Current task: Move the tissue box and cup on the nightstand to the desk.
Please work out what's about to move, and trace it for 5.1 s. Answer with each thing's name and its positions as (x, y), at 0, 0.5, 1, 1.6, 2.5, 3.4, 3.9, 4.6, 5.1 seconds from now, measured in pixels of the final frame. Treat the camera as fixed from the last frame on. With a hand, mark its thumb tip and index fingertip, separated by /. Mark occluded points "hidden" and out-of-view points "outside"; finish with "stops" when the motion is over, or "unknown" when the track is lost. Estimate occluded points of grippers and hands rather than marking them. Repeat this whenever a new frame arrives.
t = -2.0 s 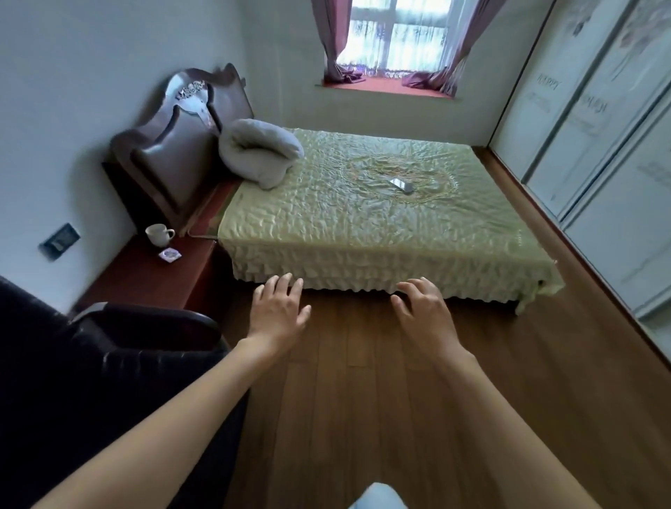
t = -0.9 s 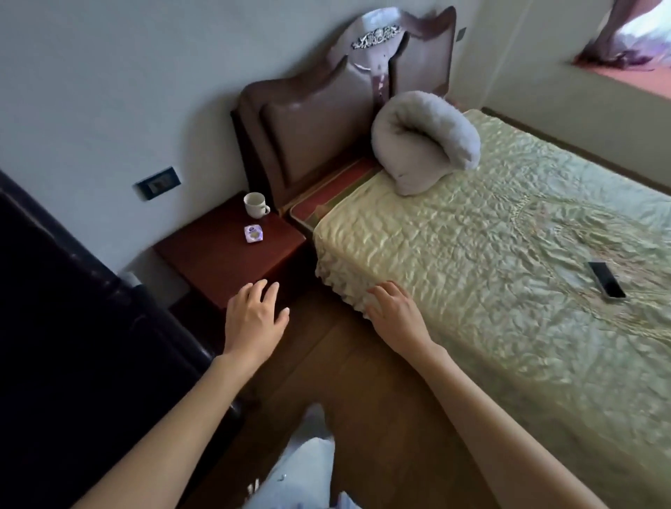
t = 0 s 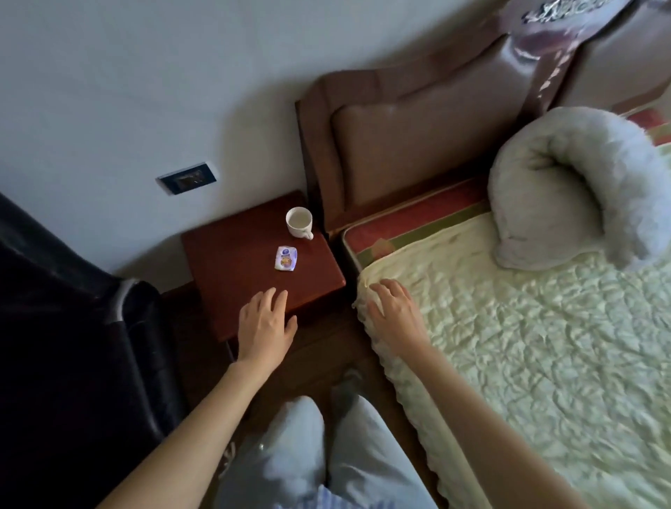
small purple tissue pack: (286, 258) (286, 258) (286, 258) (290, 257) (260, 246) (206, 467) outside outside outside
white ceramic cup: (300, 222) (300, 222) (300, 222) (300, 222) (292, 228) (296, 343) outside outside outside
left hand: (292, 321)/(281, 297) (289, 275)/(277, 260) (287, 264)/(271, 248) (285, 262)/(281, 246) (259, 250)/(250, 234) (211, 473)/(187, 460) outside outside unknown
right hand: (370, 298)/(374, 283) (339, 255)/(342, 250) (318, 249)/(323, 245) (307, 240)/(313, 231) (296, 224)/(301, 225) (297, 338)/(298, 333) outside outside outside

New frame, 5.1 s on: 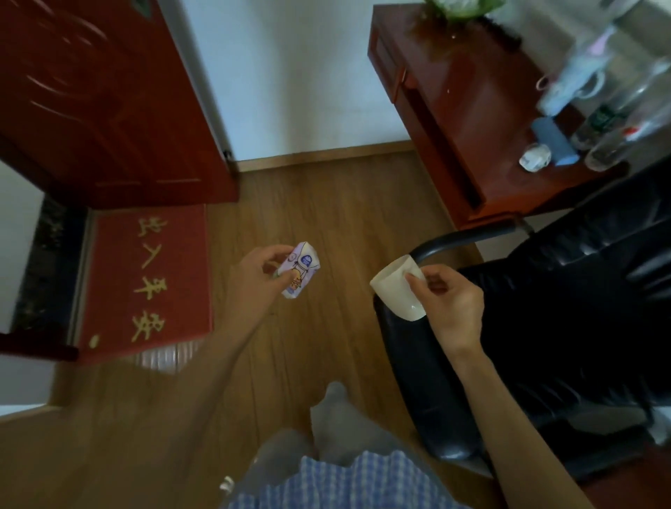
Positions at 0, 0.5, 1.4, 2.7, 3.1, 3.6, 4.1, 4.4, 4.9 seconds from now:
small purple tissue pack: (299, 270) (301, 166) (395, 80) (513, 109) (522, 123) (514, 132) (518, 138) stops
white ceramic cup: (401, 288) (394, 185) (434, 119) (532, 118) (530, 116) (532, 127) (523, 134) (523, 134) (521, 112)
left hand: (292, 273)/(298, 250) (295, 169)/(301, 150) (391, 77)/(398, 70) (512, 101)/(523, 103) (519, 115)/(526, 117) (517, 122)/(520, 125) (517, 131)/(520, 128) (520, 124)/(520, 124) (468, 103)/(479, 96)
right hand: (411, 275)/(417, 273) (397, 163)/(403, 165) (443, 104)/(446, 102) (541, 110)/(544, 110) (541, 108)/(543, 108) (542, 121)/(544, 120) (533, 128)/(535, 127) (533, 127)/(535, 127) (531, 104)/(533, 105)

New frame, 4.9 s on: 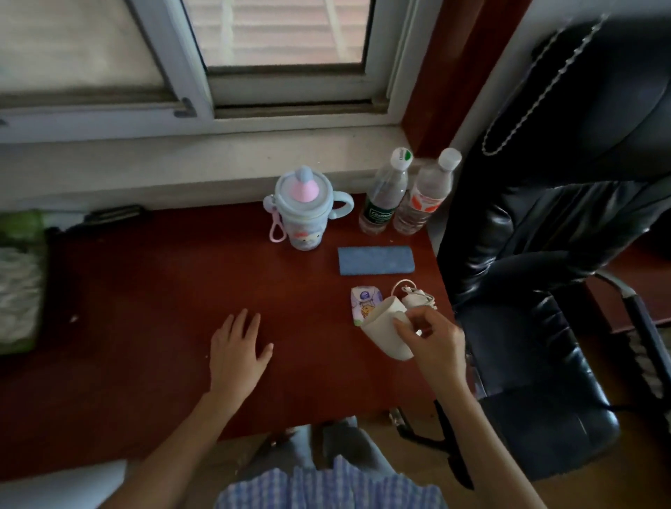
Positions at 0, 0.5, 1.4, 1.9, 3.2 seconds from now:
white ceramic cup: (388, 327) (284, 292) (221, 251) (241, 260) (222, 223)
left hand: (269, 348)/(253, 320) (228, 363)/(205, 334) stops
right hand: (396, 321)/(402, 322) (290, 284)/(296, 284) (234, 260)/(241, 263) (250, 291)/(257, 286) (225, 249)/(233, 247)

